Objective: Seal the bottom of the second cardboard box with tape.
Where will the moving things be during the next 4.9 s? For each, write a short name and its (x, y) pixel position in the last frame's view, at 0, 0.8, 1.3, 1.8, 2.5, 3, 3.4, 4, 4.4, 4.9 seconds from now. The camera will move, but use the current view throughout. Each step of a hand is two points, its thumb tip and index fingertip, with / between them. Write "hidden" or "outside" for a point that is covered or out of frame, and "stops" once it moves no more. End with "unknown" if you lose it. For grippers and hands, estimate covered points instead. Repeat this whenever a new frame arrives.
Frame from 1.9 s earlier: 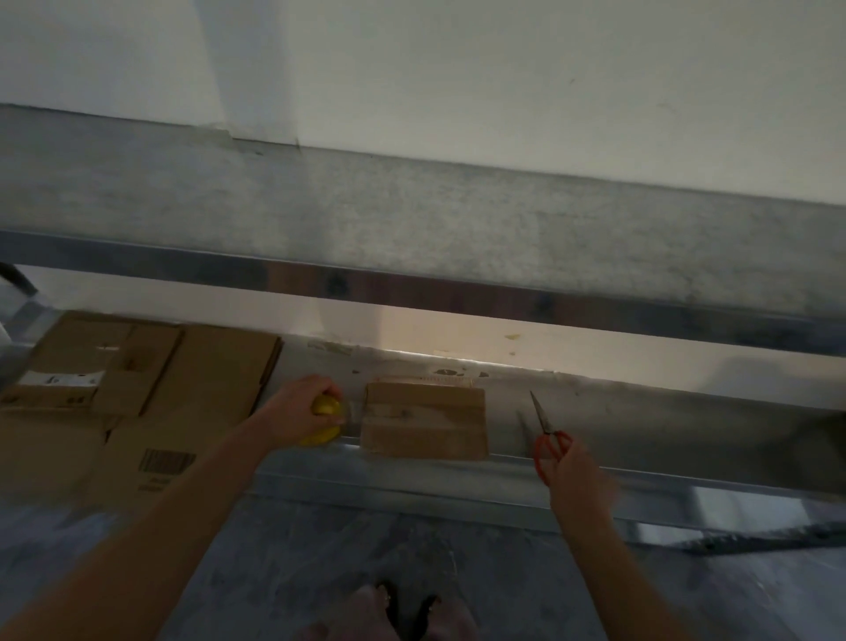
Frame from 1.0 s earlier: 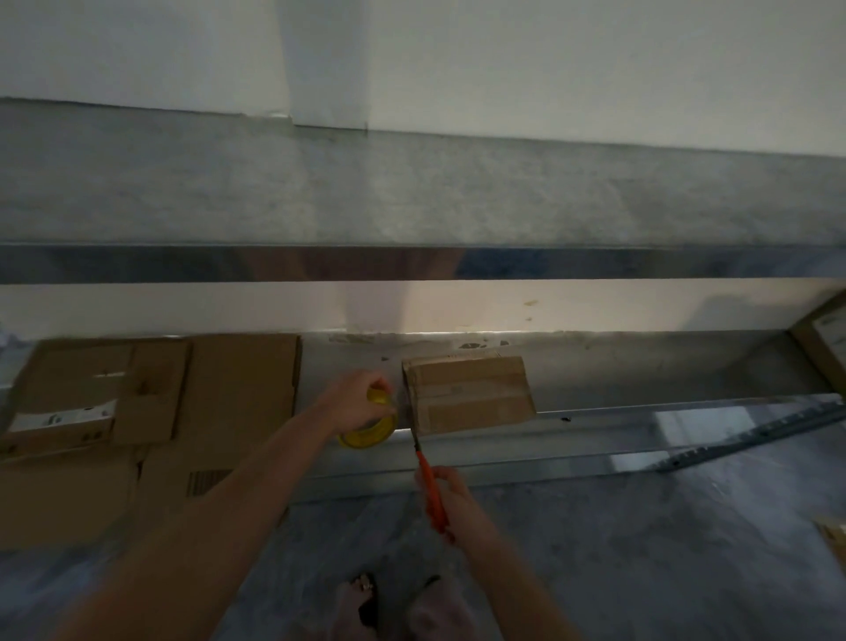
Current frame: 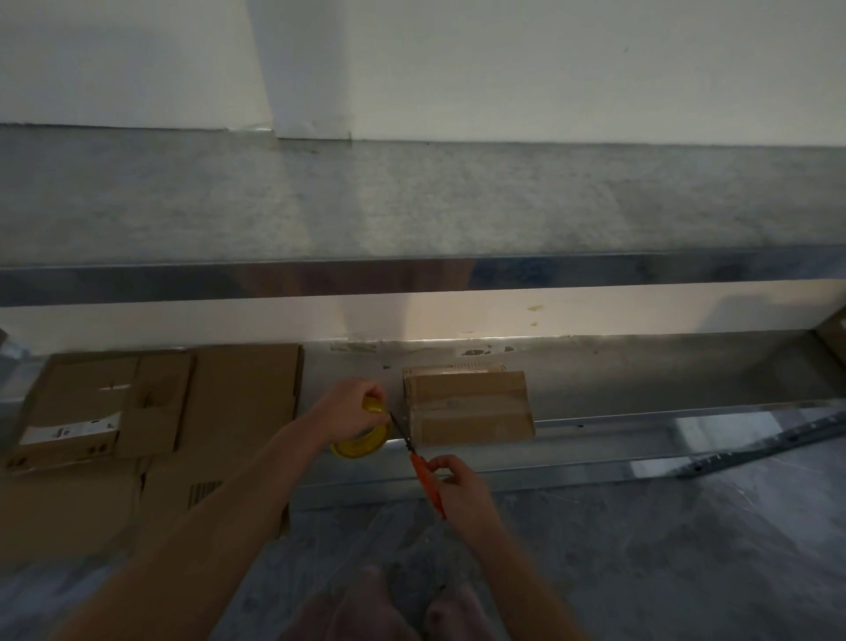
yellow tape roll: (358, 428) (372, 433) (364, 431) (365, 434) (366, 440) (362, 439) (362, 433) (363, 429) (374, 421) (379, 426)
red-handled scissors: (419, 464) (439, 474) (427, 466) (422, 468) (419, 477) (421, 467) (421, 465) (433, 459) (513, 472) (570, 393)
right hand: (415, 460)/(422, 473) (430, 466)/(435, 483) (426, 465)/(422, 473) (430, 481)/(421, 476) (407, 472)/(413, 474) (419, 463)/(417, 480) (420, 475)/(415, 477) (423, 467)/(445, 452) (505, 481)/(520, 455) (573, 405)/(594, 390)

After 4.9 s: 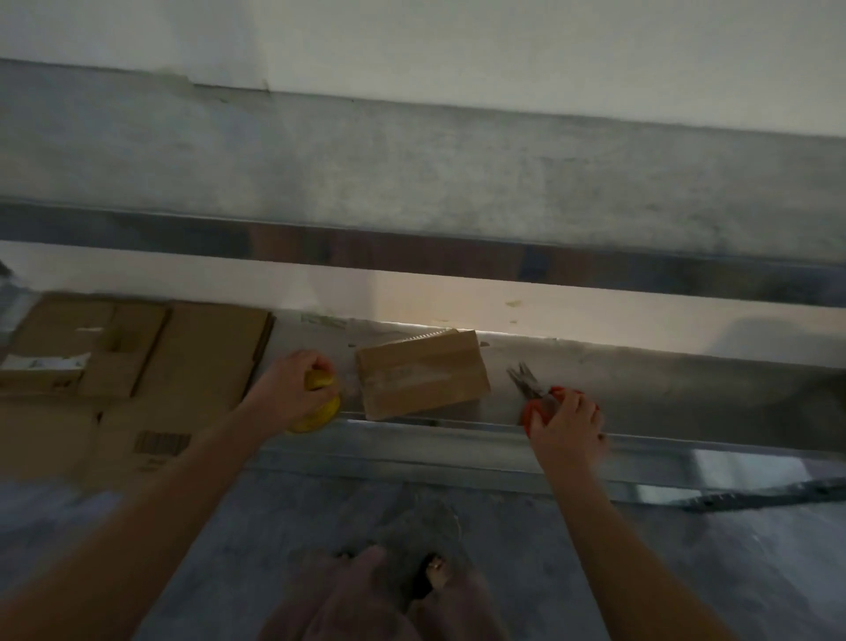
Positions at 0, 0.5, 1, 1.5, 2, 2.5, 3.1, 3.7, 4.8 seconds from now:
small cardboard box: (423, 375) (423, 375) (411, 371) stops
yellow tape roll: (315, 403) (311, 406) (304, 412) (240, 394) (264, 407) (254, 414) (260, 402) (252, 361) (269, 369)
left hand: (338, 385)/(332, 372) (337, 390)/(331, 376) (327, 393)/(323, 380) (260, 381)/(265, 361) (286, 402)/(283, 377) (278, 427)/(270, 400) (275, 413)/(276, 387) (267, 390)/(276, 353) (322, 409)/(334, 370)
right hand: (537, 412)/(566, 400) (482, 422)/(507, 377) (414, 398)/(435, 360) (409, 394)/(430, 358) (300, 422)/(313, 373) (279, 410)/(281, 412) (294, 390)/(293, 392) (306, 403)/(301, 407) (376, 412)/(387, 375)

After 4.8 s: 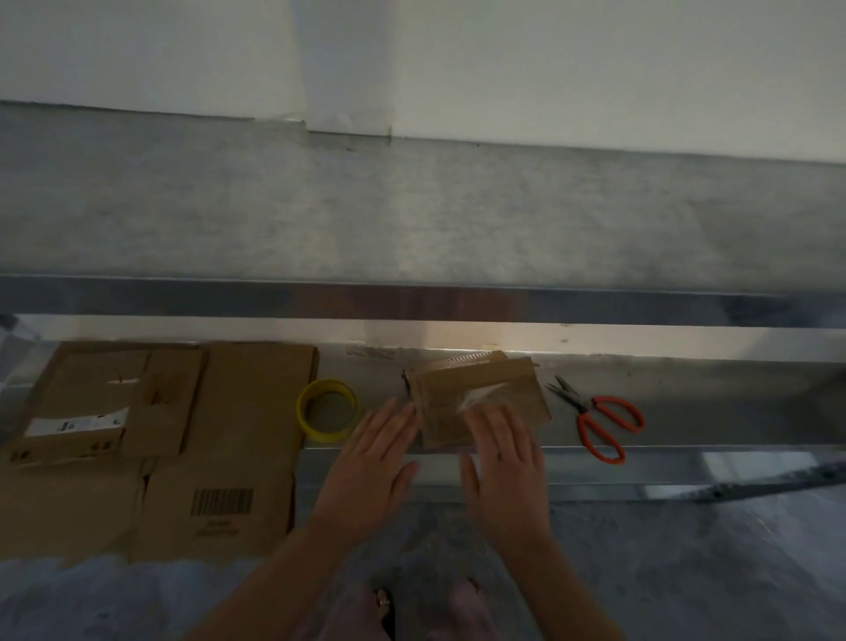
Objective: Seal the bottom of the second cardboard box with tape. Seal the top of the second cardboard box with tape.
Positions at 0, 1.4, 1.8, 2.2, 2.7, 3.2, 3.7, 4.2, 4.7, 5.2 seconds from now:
small cardboard box: (478, 400) (477, 403) (480, 404) (485, 405) (510, 410) (480, 401) (484, 389) stops
yellow tape roll: (328, 410) (328, 410) (328, 410) (328, 410) (328, 410) (328, 410) (328, 410) (328, 410) (325, 412) (377, 446)
left hand: (415, 455)/(416, 411) (412, 397)/(409, 403) (419, 395)/(414, 400) (447, 418)/(423, 401) (499, 454)/(471, 394) (471, 463)/(458, 402) (472, 444)/(452, 383) (332, 456)/(331, 412) (322, 449)/(325, 439) (386, 480)/(398, 446)
right hand: (465, 452)/(469, 412) (504, 426)/(525, 363) (508, 428)/(535, 371) (517, 425)/(542, 381) (497, 479)/(543, 420) (491, 467)/(512, 408) (509, 451)/(525, 403) (374, 453)/(383, 409) (379, 435)/(380, 434) (430, 474)/(427, 474)

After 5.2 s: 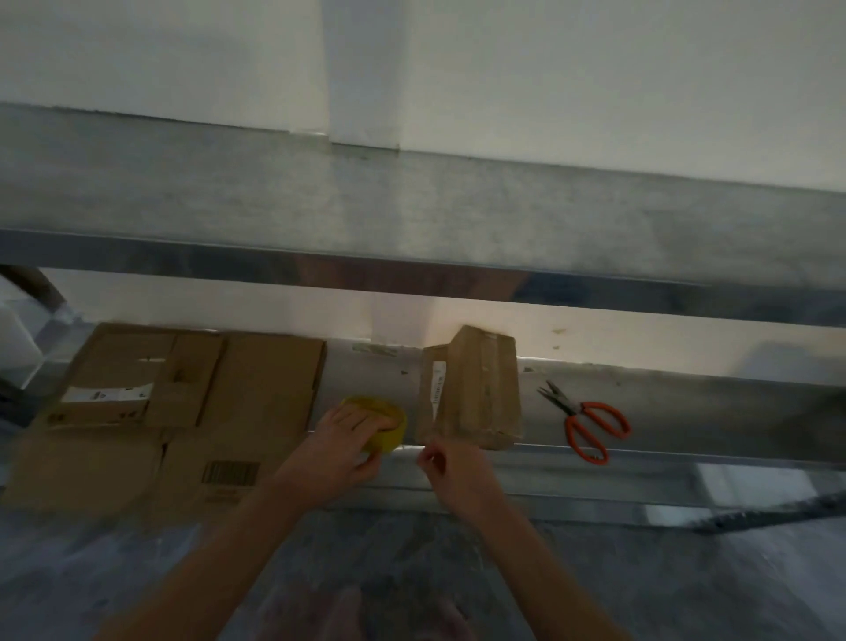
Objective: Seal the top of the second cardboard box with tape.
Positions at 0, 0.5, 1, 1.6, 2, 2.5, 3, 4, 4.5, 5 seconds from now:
small cardboard box: (476, 387) (476, 387) (476, 387) (476, 387) (476, 387) (476, 387) (478, 383) (458, 384) stops
yellow tape roll: (374, 424) (475, 447) (476, 436) (441, 423) (424, 415) (424, 408) (421, 408) (383, 412) (394, 413) (390, 419)
left hand: (381, 454)/(393, 425) (493, 467)/(495, 423) (494, 445)/(497, 410) (459, 439)/(460, 408) (446, 434)/(442, 410) (445, 426)/(447, 402) (442, 427)/(446, 397) (409, 418)/(402, 401) (422, 427)/(411, 404) (419, 430)/(411, 403)
right hand: (422, 454)/(419, 455) (525, 457)/(535, 460) (543, 435)/(550, 436) (557, 434)/(560, 431) (535, 440)/(541, 441) (515, 433)/(523, 430) (495, 433)/(509, 410) (483, 419)/(499, 387) (529, 423)/(538, 392) (582, 434)/(596, 432)

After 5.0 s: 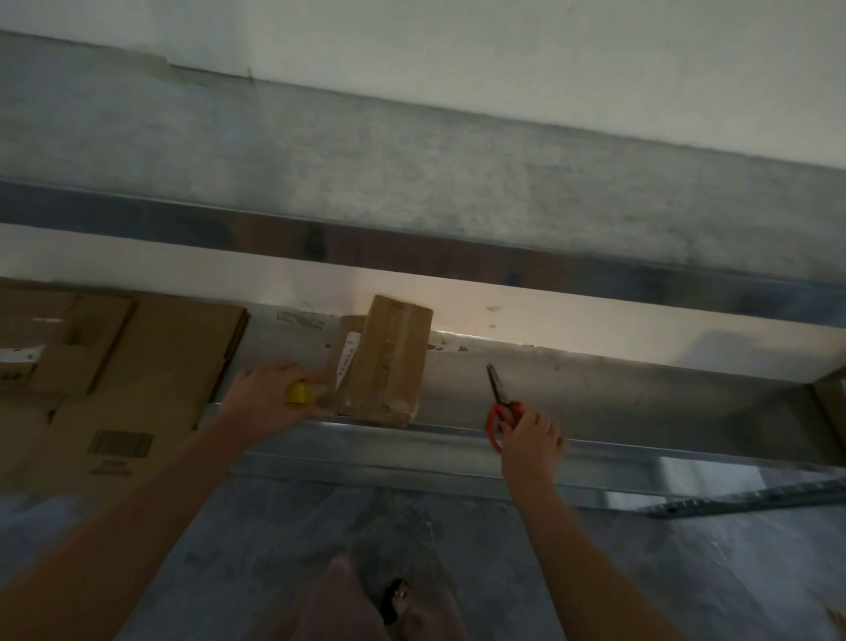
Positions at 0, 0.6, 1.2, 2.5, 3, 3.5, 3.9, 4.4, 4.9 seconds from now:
small cardboard box: (385, 359) (385, 359) (385, 359) (385, 359) (385, 359) (385, 359) (385, 359) (367, 361) (370, 360)
yellow tape roll: (295, 394) (295, 384) (290, 388) (291, 384) (292, 397) (284, 385) (271, 386) (271, 382) (247, 371)
red-handled scissors: (504, 407) (364, 486) (319, 475) (467, 471) (476, 393) (484, 399) stops
left hand: (323, 407)/(321, 379) (313, 404)/(313, 385) (309, 406)/(312, 386) (307, 401)/(307, 383) (312, 409)/(309, 394) (305, 401)/(302, 384) (290, 402)/(289, 386) (283, 400)/(287, 387) (263, 389)/(263, 368)
right hand: (508, 419)/(525, 417) (355, 486)/(368, 488) (310, 469)/(312, 474) (456, 478)/(480, 475) (474, 411)/(493, 392) (377, 455)/(398, 406) (338, 436)/(349, 394) (346, 437)/(346, 391) (335, 435)/(349, 384)

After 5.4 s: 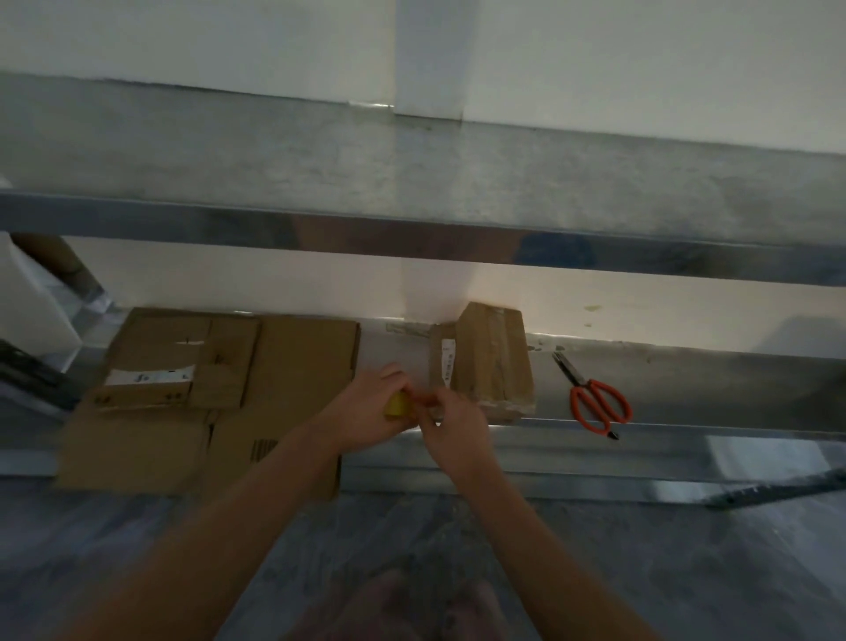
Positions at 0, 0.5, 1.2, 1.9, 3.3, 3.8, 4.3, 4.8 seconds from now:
small cardboard box: (486, 362) (486, 362) (486, 362) (486, 362) (494, 360) (524, 374) (519, 383) (517, 395)
yellow tape roll: (398, 403) (369, 377) stops
left hand: (420, 420)/(412, 401) (387, 405)/(392, 369) (384, 411)/(393, 385) (461, 437)/(453, 391) (475, 406)/(487, 383) (519, 430)/(515, 381) (490, 379)/(477, 348) (492, 425)/(460, 367)
right hand: (415, 404)/(416, 399) (407, 412)/(409, 417) (409, 405)/(413, 403) (496, 432)/(507, 393) (526, 407)/(529, 389) (558, 419)/(587, 392) (544, 418)/(576, 389) (547, 405)/(579, 375)

